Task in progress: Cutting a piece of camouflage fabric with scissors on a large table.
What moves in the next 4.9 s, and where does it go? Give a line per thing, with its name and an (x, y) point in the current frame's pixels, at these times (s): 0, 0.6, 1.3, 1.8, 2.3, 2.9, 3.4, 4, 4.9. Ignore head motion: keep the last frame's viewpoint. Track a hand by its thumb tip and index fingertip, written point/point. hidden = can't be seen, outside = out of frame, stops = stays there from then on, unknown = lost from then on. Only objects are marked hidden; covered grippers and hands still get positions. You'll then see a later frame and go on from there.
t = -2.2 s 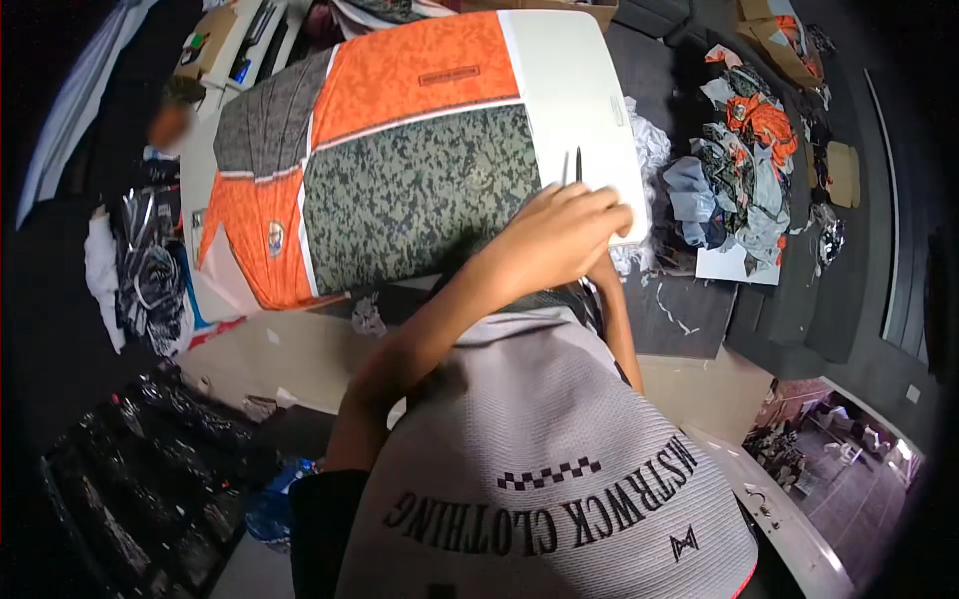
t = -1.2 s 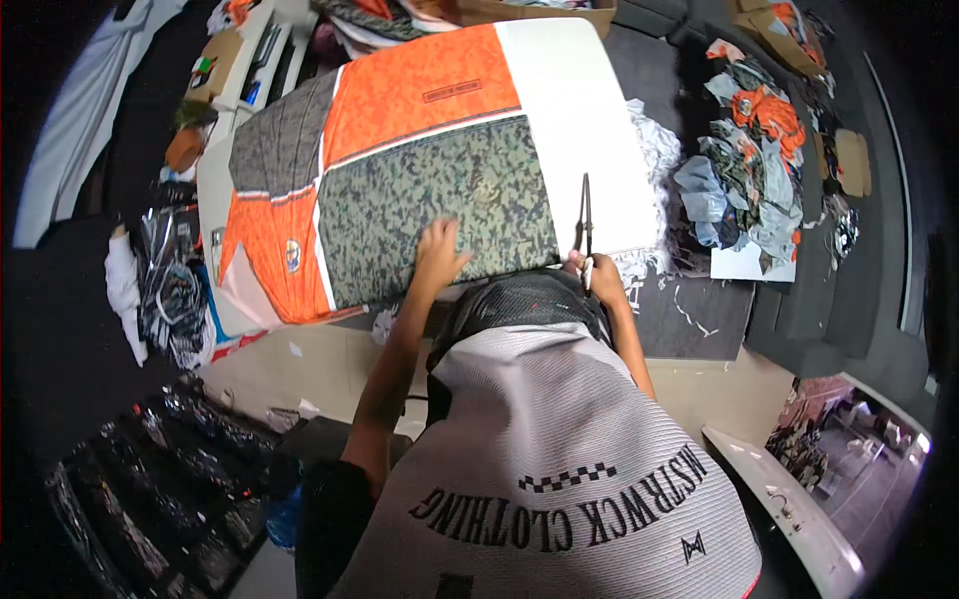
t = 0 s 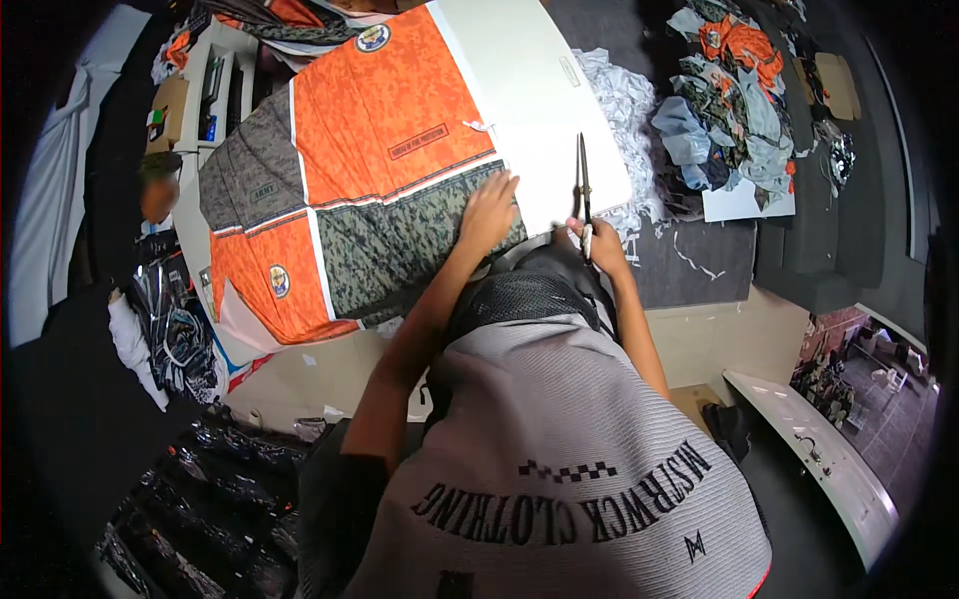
large tailor's scissors: (586, 202) (576, 212) (521, 190) (511, 173) (508, 163) (501, 155) (498, 145) (497, 142) (486, 116)
left hand: (516, 206)/(519, 182) (449, 220)/(445, 193) (516, 194)/(520, 161) (518, 192)/(520, 162) (515, 193)/(519, 164) (516, 196)/(513, 161) (515, 199)/(512, 178) (514, 199)/(511, 183) (515, 199)/(516, 177)
right hand: (570, 223)/(580, 239) (564, 237)/(569, 251) (511, 212)/(534, 238) (500, 194)/(519, 219) (498, 179)/(516, 207) (489, 173)/(508, 199) (485, 160)/(503, 187) (484, 159)/(506, 184) (469, 131)/(493, 158)

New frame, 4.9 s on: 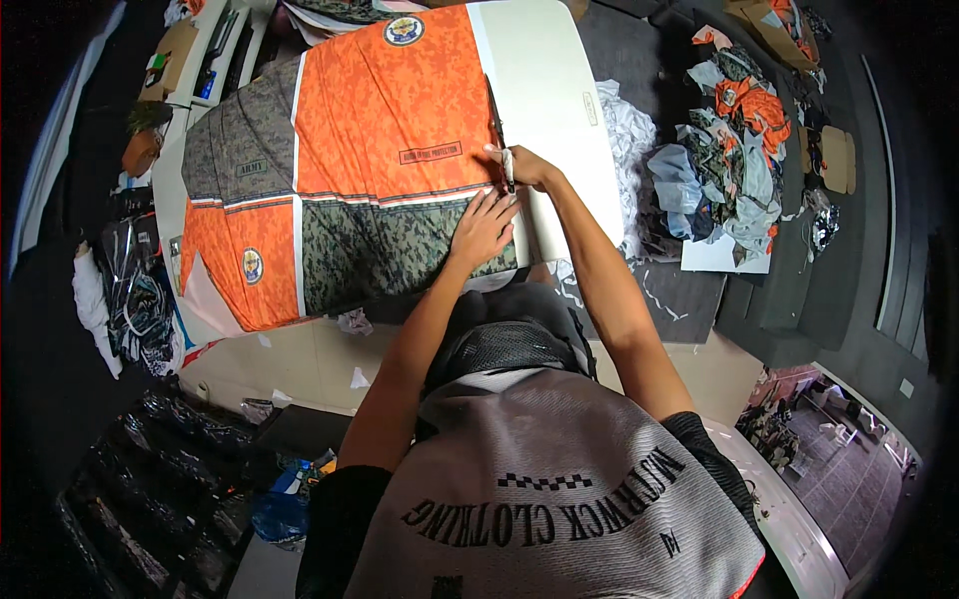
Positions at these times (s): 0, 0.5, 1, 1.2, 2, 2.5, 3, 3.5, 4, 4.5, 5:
large tailor's scissors: (501, 135) (495, 123) (493, 108) (490, 99) (488, 81) (486, 61) (482, 48) (481, 43) (485, 48) (578, 127) (580, 129)
right hand: (480, 147)/(498, 179) (477, 134)/(498, 164) (473, 123)/(493, 152) (470, 116)/(491, 144) (469, 89)/(487, 120) (466, 68)/(485, 97) (462, 59)/(482, 85) (459, 50)/(481, 77) (465, 57)/(483, 85) (563, 152)/(569, 162) (500, 190)/(506, 184)

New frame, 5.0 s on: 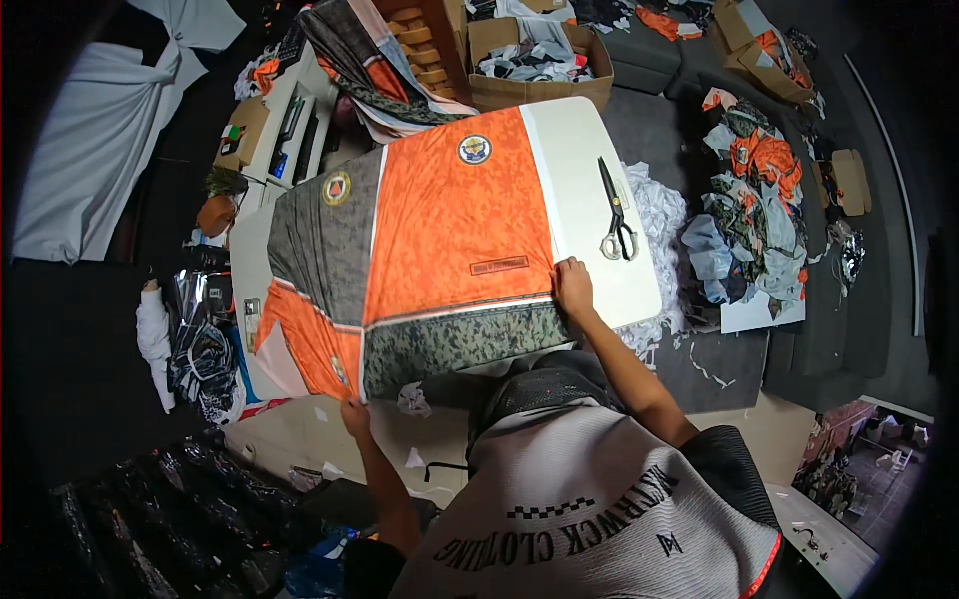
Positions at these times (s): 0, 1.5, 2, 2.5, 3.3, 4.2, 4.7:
orange and camouflage printed fabric: (420, 252) (471, 259) (478, 258) (451, 256) (438, 261) (432, 266) (433, 272)
large tailor's scissors: (616, 213) (616, 213) (616, 213) (616, 213) (616, 213) (613, 211) (610, 347)
left hand: (354, 396)/(354, 400) (368, 446)/(363, 446) (357, 241)/(343, 232) (325, 170)/(314, 170) (519, 291)/(517, 264) (509, 305)/(515, 292) (479, 335)/(467, 310)
right hand: (552, 274)/(557, 270) (606, 344)/(608, 349) (609, 277)/(616, 280) (611, 293)/(614, 294) (594, 293)/(602, 290) (610, 237)/(616, 238) (620, 369)/(624, 374)

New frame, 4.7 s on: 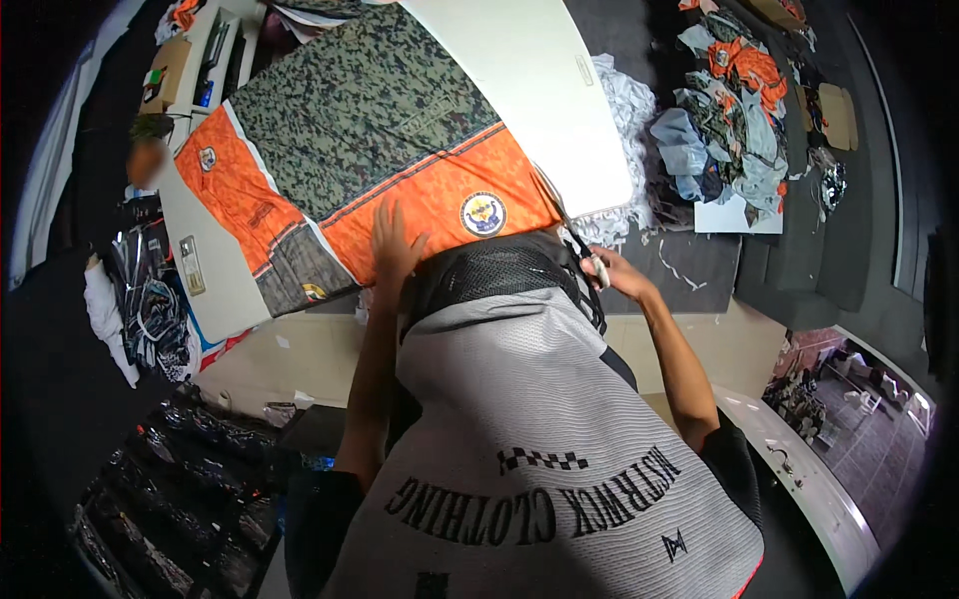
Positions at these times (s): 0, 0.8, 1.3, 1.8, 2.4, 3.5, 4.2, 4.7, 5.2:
orange and camouflage printed fabric: (364, 165) (364, 176) (364, 178) (364, 190) (364, 191) hidden (364, 193) hidden hidden
large tailor's scissors: (574, 235) (554, 203) (551, 201) (551, 207) (552, 208) (544, 194) stops
left hand: (423, 229)/(407, 202) (496, 177)/(472, 134) (509, 170)/(498, 132) (514, 170)/(519, 144) (512, 168)/(514, 139) unknown
right hand: (587, 261)/(592, 267) (557, 236)/(568, 240) (555, 234)/(565, 241) (550, 238)/(562, 245) (553, 241)/(566, 248) (544, 224)/(556, 236) stops

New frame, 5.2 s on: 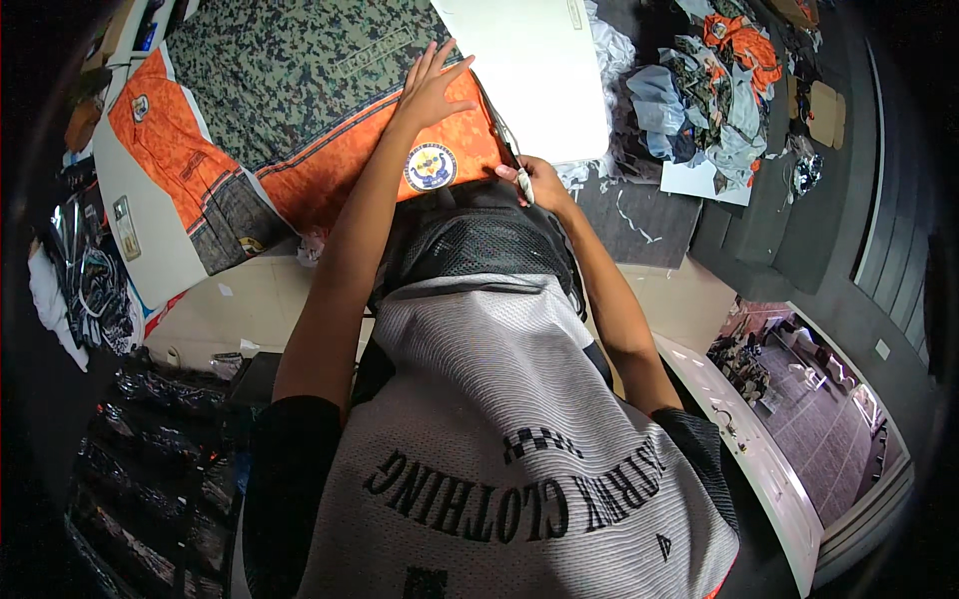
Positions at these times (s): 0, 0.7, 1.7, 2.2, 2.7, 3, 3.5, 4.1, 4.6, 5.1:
large tailor's scissors: (506, 138) (505, 135) (504, 129) (504, 129) (501, 122) (498, 118) (498, 114) (498, 114) (492, 104) (489, 97)

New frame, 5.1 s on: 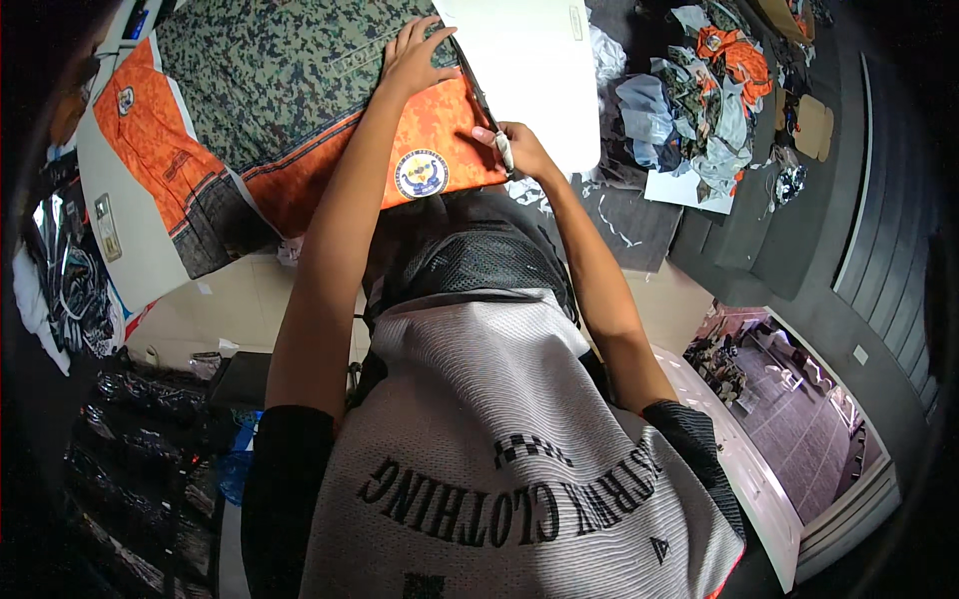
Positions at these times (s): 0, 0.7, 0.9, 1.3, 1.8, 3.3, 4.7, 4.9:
large tailor's scissors: (485, 105) (484, 108) (484, 103) (476, 90) (479, 91) (472, 82) stops
left hand: (455, 70)/(454, 29) (457, 68)/(453, 23) (453, 62)/(448, 16) (450, 63)/(448, 16) (450, 63)/(448, 16) (450, 64)/(437, 11) (451, 63)/(437, 3) (450, 63)/(436, 2)
right hand: (474, 132)/(491, 152) (476, 137)/(494, 157) (475, 131)/(494, 152) (465, 117)/(484, 137) (469, 118)/(487, 138) (461, 106)/(481, 128) stops

